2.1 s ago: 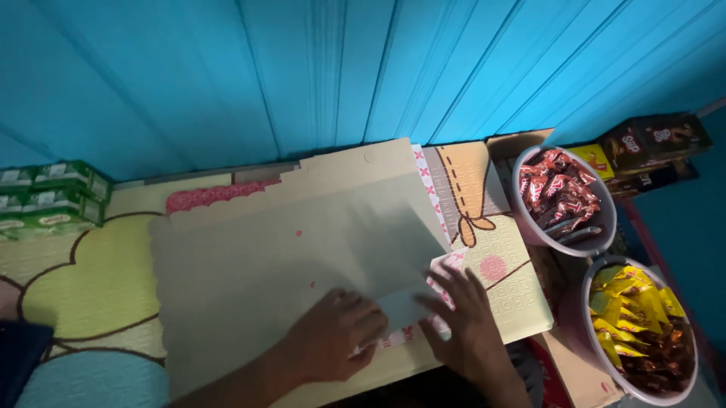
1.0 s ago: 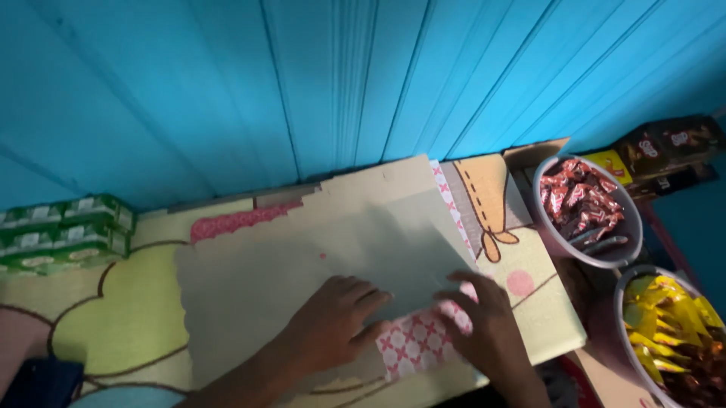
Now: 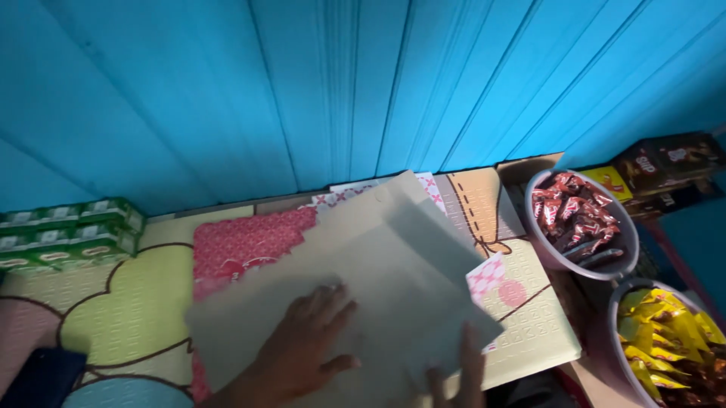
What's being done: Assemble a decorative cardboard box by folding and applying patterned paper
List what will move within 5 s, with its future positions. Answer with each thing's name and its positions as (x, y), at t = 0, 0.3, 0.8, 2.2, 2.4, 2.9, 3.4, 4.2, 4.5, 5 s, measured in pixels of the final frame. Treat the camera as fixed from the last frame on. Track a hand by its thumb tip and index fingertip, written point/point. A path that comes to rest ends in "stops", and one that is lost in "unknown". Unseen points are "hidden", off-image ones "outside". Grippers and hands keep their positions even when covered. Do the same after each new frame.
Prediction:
flat cardboard box blank with pink patterned side: (352, 312) (403, 329) (384, 351) (332, 313) (327, 314) (334, 322) (346, 330) (346, 337) stops
left hand: (357, 362)/(356, 306) outside/(391, 352) outside/(395, 399) (324, 321)/(315, 282) (321, 312)/(319, 281) (321, 312)/(322, 282) (330, 329)/(335, 286) (331, 330)/(340, 294) (334, 332)/(348, 296) (343, 337)/(352, 294)
right hand: (430, 372)/(465, 333) (494, 376)/(511, 316) (466, 315)/(437, 254) (334, 283)/(319, 272) (341, 286)/(322, 264) (344, 288)/(330, 277) (353, 282)/(343, 274) (361, 282)/(354, 277) (367, 282)/(359, 278) (371, 292)/(364, 283)

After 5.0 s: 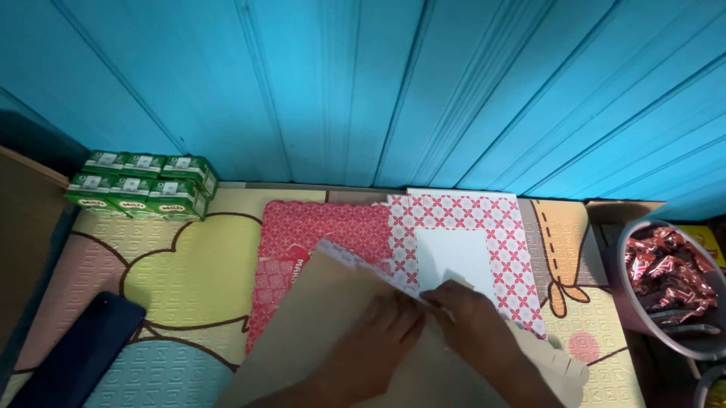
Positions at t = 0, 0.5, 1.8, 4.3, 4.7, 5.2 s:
left hand: (397, 350)/(416, 310) (404, 351)/(426, 316) (393, 381)/(396, 317) unknown
right hand: (434, 311)/(427, 299) (441, 316)/(429, 303) (440, 335)/(425, 300) unknown

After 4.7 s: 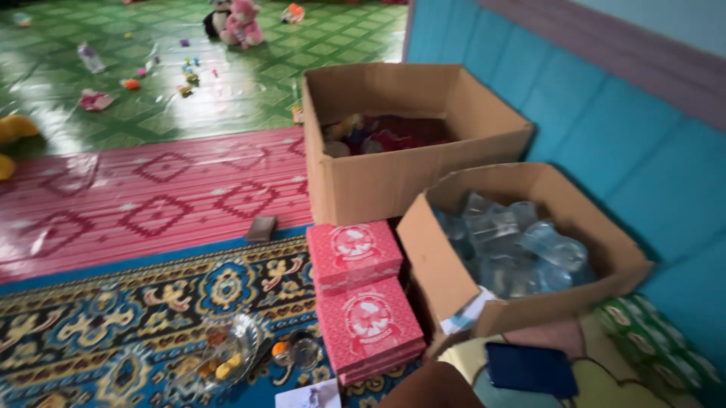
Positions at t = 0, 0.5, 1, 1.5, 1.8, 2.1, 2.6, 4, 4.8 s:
left hand: outside (384, 388)/(392, 381) outside outside outside outside outside outside outside

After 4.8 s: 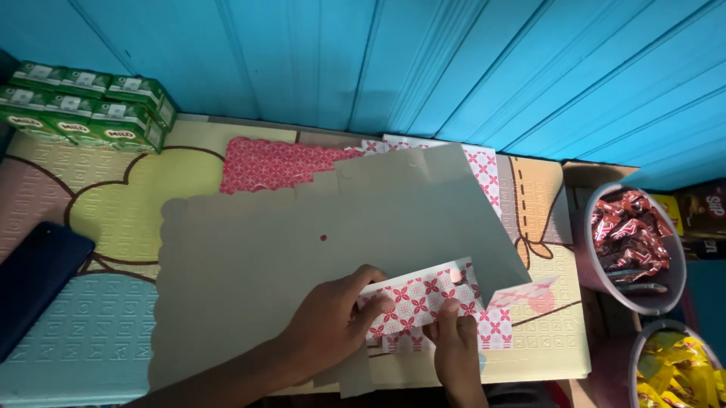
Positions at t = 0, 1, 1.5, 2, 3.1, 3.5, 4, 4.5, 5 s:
flat cardboard box blank with pink patterned side: (327, 266) (326, 264) (325, 262) (328, 262) (326, 260) (327, 261) (323, 261) (317, 254) (316, 258)
left hand: (385, 304)/(380, 286) (389, 300)/(384, 276) (389, 299)/(383, 274) (390, 296)/(384, 274) (373, 284)/(389, 270) (370, 288)/(380, 277) (369, 292)/(382, 280) (361, 295)/(379, 257) (364, 290)/(372, 241)
right hand: (456, 301)/(437, 338) (442, 295)/(418, 330) (435, 297)/(410, 319) (417, 296)/(397, 328) (380, 307)/(377, 325) (414, 293)/(385, 333) (421, 299)/(387, 348) (367, 361)/(392, 297) (367, 388)/(398, 354)

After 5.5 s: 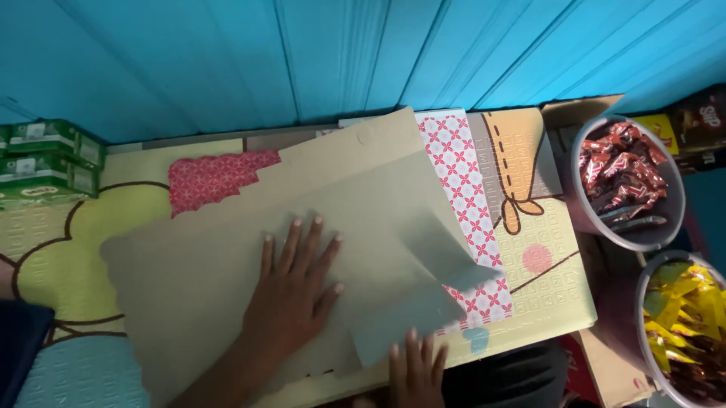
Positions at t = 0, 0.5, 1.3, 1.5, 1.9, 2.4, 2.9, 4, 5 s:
left hand: (338, 289)/(337, 238) (335, 290)/(334, 239) (342, 302)/(334, 242) (342, 308)/(332, 243) (345, 304)/(332, 242) (364, 320)/(364, 279) (362, 319)/(359, 283) (368, 326)/(373, 325) (356, 331)/(360, 332)
right hand: (385, 361)/(392, 342) (343, 360)/(369, 298) (357, 346)/(384, 289) (369, 331)/(404, 276) (366, 325)/(402, 267) (367, 321)/(400, 264) (432, 324)/(429, 301) (428, 277)/(424, 316) (405, 278)/(404, 321)

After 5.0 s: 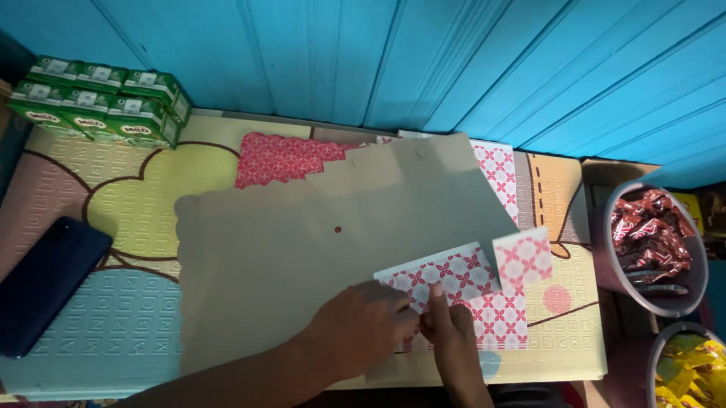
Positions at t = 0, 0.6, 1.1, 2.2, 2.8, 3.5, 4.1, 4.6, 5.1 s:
flat cardboard box blank with pink patterned side: (343, 258) (346, 259) (366, 259) (380, 260) (384, 254) (403, 243) (404, 242) (405, 247) (405, 248)
left hand: (393, 326)/(398, 328) (403, 335)/(399, 332) (414, 342)/(415, 332) (386, 372)/(381, 294) (379, 378)/(390, 299) (399, 345)/(403, 284) (391, 343)/(406, 281) stops
right hand: (439, 291)/(430, 333) (428, 297)/(424, 344) (436, 307)/(418, 334) (475, 347)/(486, 338) (465, 347)/(487, 312) (437, 370)/(433, 339) (409, 348)/(411, 324) (405, 347)/(402, 325) (398, 347)/(393, 325)

